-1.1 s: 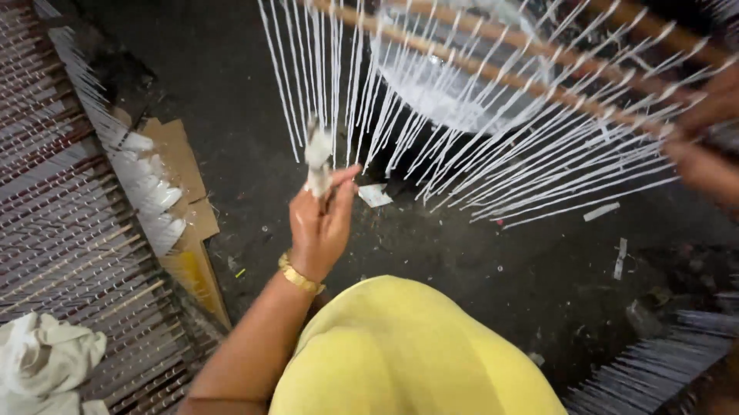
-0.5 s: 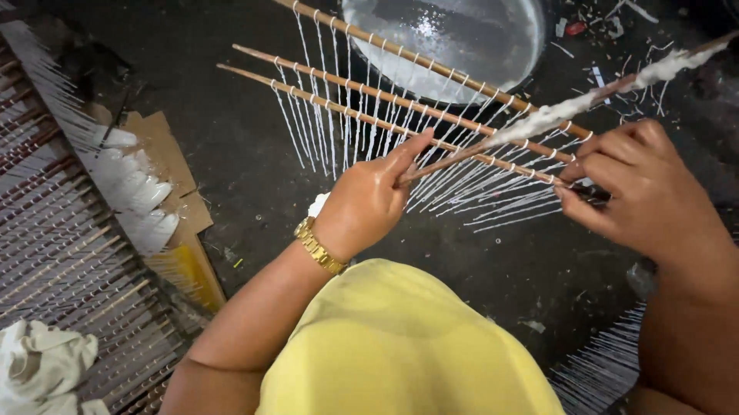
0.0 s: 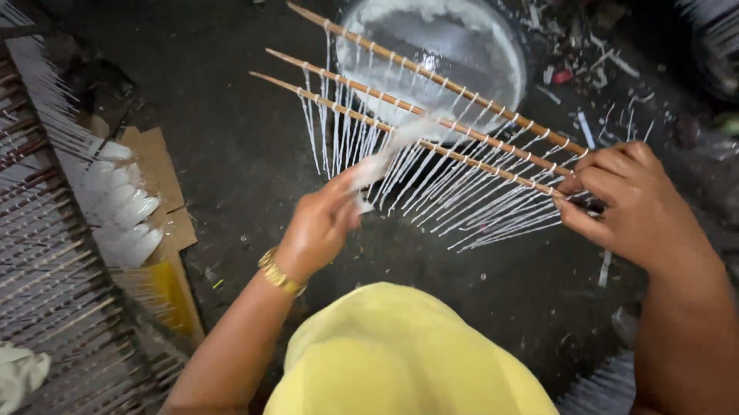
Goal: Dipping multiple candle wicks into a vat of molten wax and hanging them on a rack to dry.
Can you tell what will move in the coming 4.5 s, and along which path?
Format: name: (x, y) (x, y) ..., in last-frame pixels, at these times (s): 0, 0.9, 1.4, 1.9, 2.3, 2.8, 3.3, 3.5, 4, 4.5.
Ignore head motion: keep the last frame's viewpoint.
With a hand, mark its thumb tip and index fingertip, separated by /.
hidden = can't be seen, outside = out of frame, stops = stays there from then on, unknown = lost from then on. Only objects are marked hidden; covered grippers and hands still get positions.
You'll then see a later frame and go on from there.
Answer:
bunch of three wooden rods with hanging wicks: (436, 121) (448, 38) (466, 9) outside outside outside (428, 34) (421, 43) (412, 57) (430, 26)
wax-coated stick: (398, 144) outside outside outside (284, 54) (326, 118) (348, 148) (349, 160) (350, 175) (340, 155)
left hand: (352, 202)/(365, 163) (352, 8)/outside outside outside (320, 98)/(317, 88) (357, 153)/(357, 137) (374, 179)/(371, 159) (373, 184)/(367, 176) (374, 197)/(367, 187) (360, 182)/(352, 176)
right hand: (561, 204)/(566, 198) (571, 91)/(577, 83) (594, 62)/(595, 49) (574, 1)/outside (538, 4)/outside (507, 29)/(510, 22) (480, 68)/(482, 61) (474, 75)/(476, 73) (468, 88)/(468, 86) (499, 49)/(500, 45)

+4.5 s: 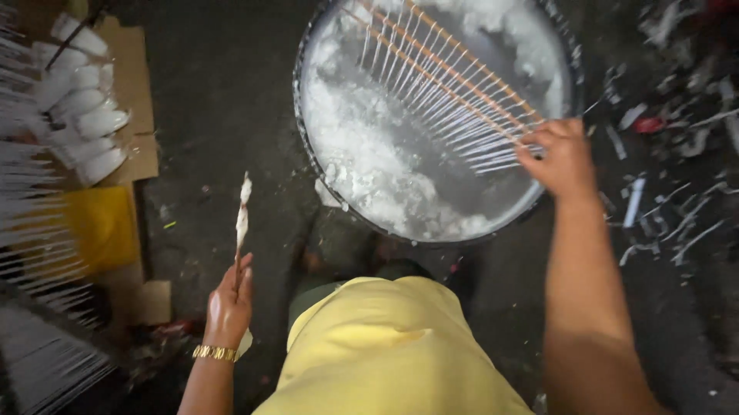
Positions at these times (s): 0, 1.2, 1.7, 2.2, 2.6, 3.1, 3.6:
bunch of three wooden rods with hanging wicks: (441, 71) (603, 28) (457, 64) (440, 76) (431, 86) (449, 75) (499, 38)
wax-coated stick: (241, 227) (303, 187) (299, 196) (296, 208) (281, 220) (244, 202) (215, 338)
left hand: (246, 276)/(250, 256) (287, 246)/(288, 225) (279, 255)/(283, 231) (279, 272)/(283, 247) (269, 280)/(268, 261) (231, 270)/(232, 249) (229, 348)/(228, 338)
right hand: (519, 146)/(522, 141) (651, 104)/(657, 104) (514, 151)/(517, 144) (488, 153)/(494, 149) (477, 153)/(480, 150) (522, 143)/(526, 138) (611, 130)/(619, 122)

